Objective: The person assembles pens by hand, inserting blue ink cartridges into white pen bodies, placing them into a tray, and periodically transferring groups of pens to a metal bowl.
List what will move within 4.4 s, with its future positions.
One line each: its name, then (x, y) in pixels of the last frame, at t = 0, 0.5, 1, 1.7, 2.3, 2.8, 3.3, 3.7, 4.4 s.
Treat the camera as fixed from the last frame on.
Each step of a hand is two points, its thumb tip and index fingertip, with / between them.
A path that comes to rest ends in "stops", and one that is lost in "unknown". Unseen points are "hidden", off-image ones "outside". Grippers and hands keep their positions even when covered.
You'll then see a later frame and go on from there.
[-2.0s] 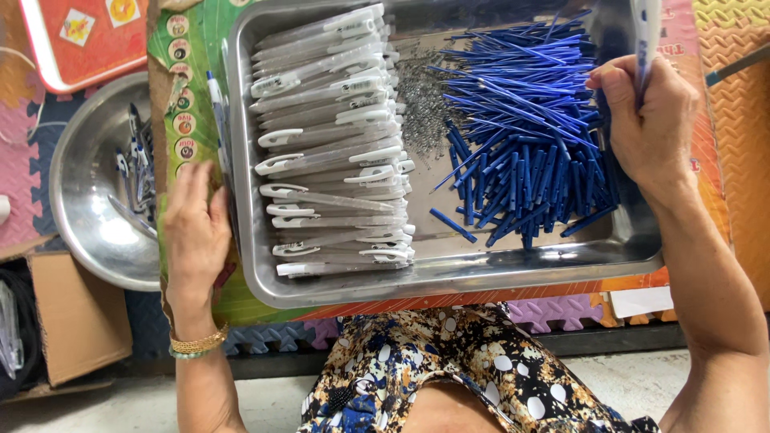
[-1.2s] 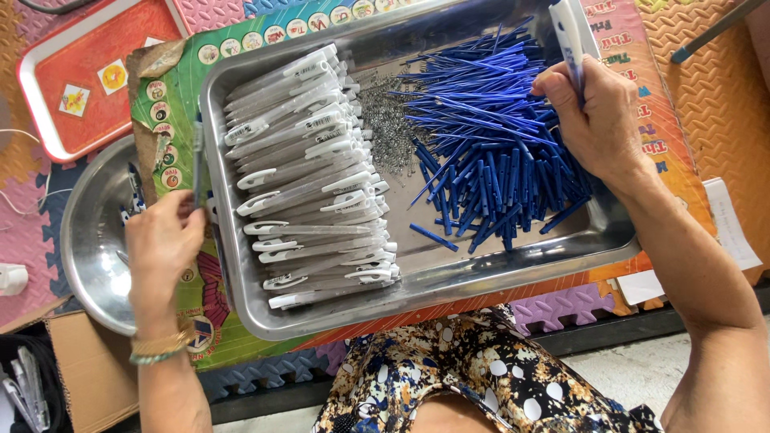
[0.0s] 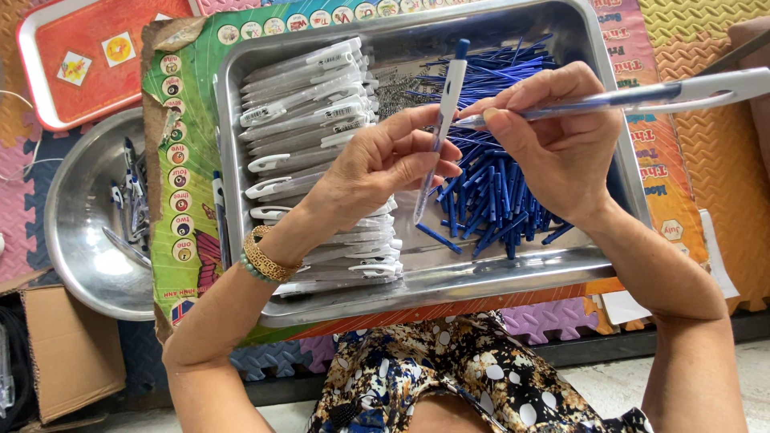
white and blue retractable pen: (626, 100) (604, 112) (590, 118) (638, 88) (601, 75) (579, 68) (549, 78) (570, 80) (553, 102)
white pen with translucent barrel: (442, 132) (438, 141) (435, 139) (431, 157) (441, 180) (435, 137) (431, 86) (361, 82) (301, 198)
left hand: (432, 159)/(453, 112) (437, 157)/(457, 114) (440, 156)/(451, 107) (435, 170)/(458, 126) (438, 195)/(468, 156) (453, 126)/(444, 140) (468, 111)/(464, 119) (393, 100)/(392, 93) (304, 206)/(283, 186)
right hand: (491, 114)/(514, 102) (476, 128)/(500, 115) (467, 127)/(490, 115) (533, 77)/(517, 78) (644, 11)/(635, 14) (527, 94)/(508, 114) (512, 115)/(497, 137) (525, 123)/(511, 129) (522, 119)/(520, 127)

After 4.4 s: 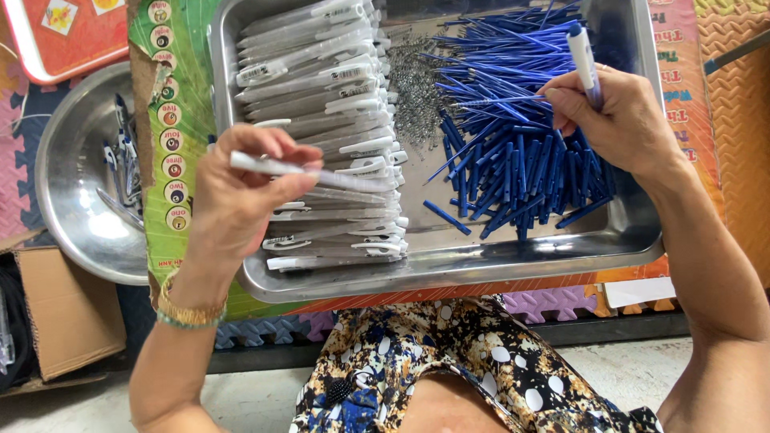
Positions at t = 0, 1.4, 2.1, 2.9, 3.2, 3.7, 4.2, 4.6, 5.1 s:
white and blue retractable pen: (586, 75) (609, 89) (602, 88) (602, 94) (621, 100) (527, 108) (658, 51) (602, 127) (586, 125)
white pen with translucent barrel: (223, 184) (223, 184) (223, 184) (225, 193) (213, 197) (387, 188) (455, 138) (429, 131) (432, 134)
left hand: (308, 182)/(286, 158) (420, 97)/(413, 137) (207, 173)/(206, 137) (221, 207)/(213, 169) (202, 226)/(168, 173) (347, 224)/(358, 182) (443, 160)/(467, 126) (433, 145)/(459, 99) (439, 145)/(457, 102)
right hand: (549, 93)/(545, 103) (571, 91)/(568, 100) (620, 92)/(600, 49) (608, 82)/(596, 61) (625, 89)/(607, 63) (483, 135)/(456, 77) (567, 53)/(503, 89) (470, 120)/(483, 109) (461, 120)/(477, 118)

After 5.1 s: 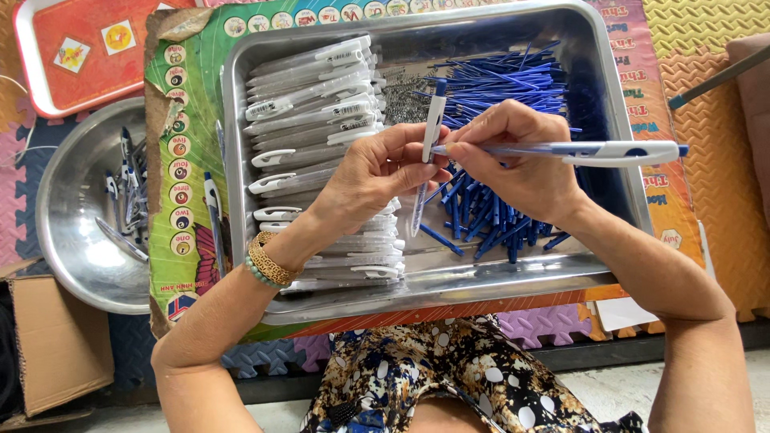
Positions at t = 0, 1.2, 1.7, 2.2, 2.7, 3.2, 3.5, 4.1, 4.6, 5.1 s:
white and blue retractable pen: (563, 150) (566, 100) (647, 35) (603, 63) (648, 55) (605, 90) (598, 93) (599, 99) stops
white pen with translucent barrel: (427, 159) (431, 180) (425, 216) (422, 218) (373, 149) (369, 120) (303, 157) (323, 208) (336, 209) hidden
thin blue ink cartridge: hidden hidden (525, 102) (498, 112) (544, 97) hidden hidden hidden hidden hidden
left hand: (434, 170)/(448, 131) (436, 189)/(460, 152) (436, 217)/(459, 152) (430, 220)/(453, 160) (401, 152)/(392, 150) (400, 124)/(400, 125) (330, 169)/(286, 108) (323, 232)/(307, 190) (329, 229)/(330, 184) (320, 248)/(336, 221)
right hand: (452, 147)/(467, 145) (478, 110)/(454, 106) (616, 3)/(596, 45) (548, 83)/(526, 70) (597, 48)/(583, 74) (584, 94)/(584, 66) (568, 99)/(557, 89) (567, 105)/(553, 102) (569, 105)/(555, 108) (570, 103)/(555, 109)

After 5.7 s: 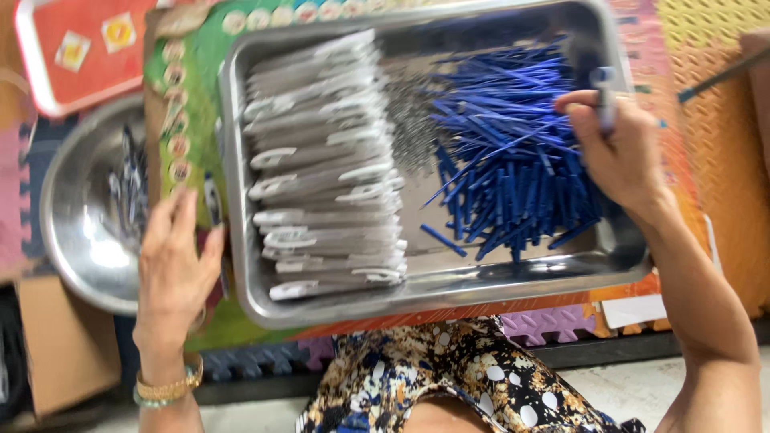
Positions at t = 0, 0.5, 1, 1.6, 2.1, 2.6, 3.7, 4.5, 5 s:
white and blue retractable pen: (605, 102) (620, 122) (645, 180) (613, 157) (576, 199) (555, 182) (563, 83) (542, 75) (587, 76)
white pen with translucent barrel: (217, 219) (182, 226) (428, 148) (461, 157) (450, 165) (455, 181) (430, 163) (353, 136) (347, 146)
thin blue ink cartridge: hidden hidden hidden hidden hidden hidden hidden (490, 152) (523, 107)
left hand: (217, 230)/(193, 186) (188, 232)/(173, 206) (434, 162)/(438, 120) (468, 172)/(480, 129) (468, 163)/(467, 121) (452, 190)/(468, 149) (437, 170)/(469, 146) (360, 132)/(389, 118) (371, 154)/(386, 129)
right hand: (574, 105)/(558, 106) (588, 111)/(560, 121) (518, 161)/(517, 148) (482, 145)/(502, 142) (468, 157)/(474, 161) (534, 115)/(515, 99) (521, 116)/(495, 123) (493, 148)/(476, 149) (534, 109)/(522, 110)

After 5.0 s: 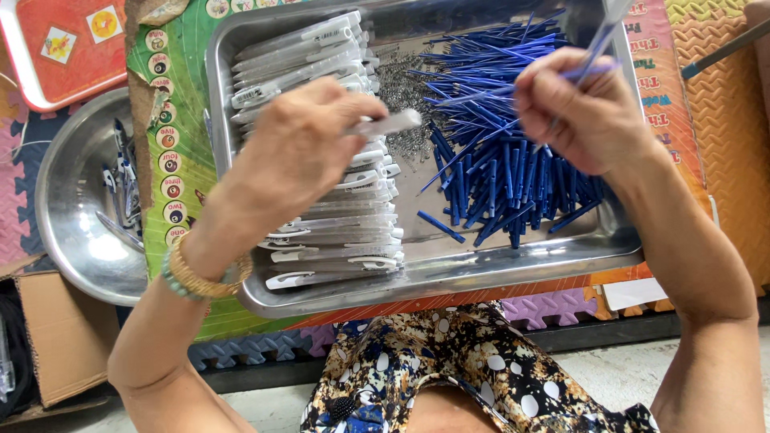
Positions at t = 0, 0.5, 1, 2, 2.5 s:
white and blue retractable pen: (596, 51) (592, 39) (590, 46) (589, 55) (563, 73)
white pen with translucent barrel: (343, 132) (288, 226) (318, 208) hidden hidden
thin blue ink cartridge: (527, 85) (551, 78) (553, 85) hidden hidden
left hand: (369, 140)/(383, 113) (280, 245)/(251, 232) (308, 234)/(315, 233) (325, 96)/(335, 77) (240, 201)/(230, 165)
right hand: (538, 87)/(525, 89) (545, 75)/(543, 81) (548, 82)/(543, 85) (571, 81)/(594, 57) (549, 90)/(568, 78)

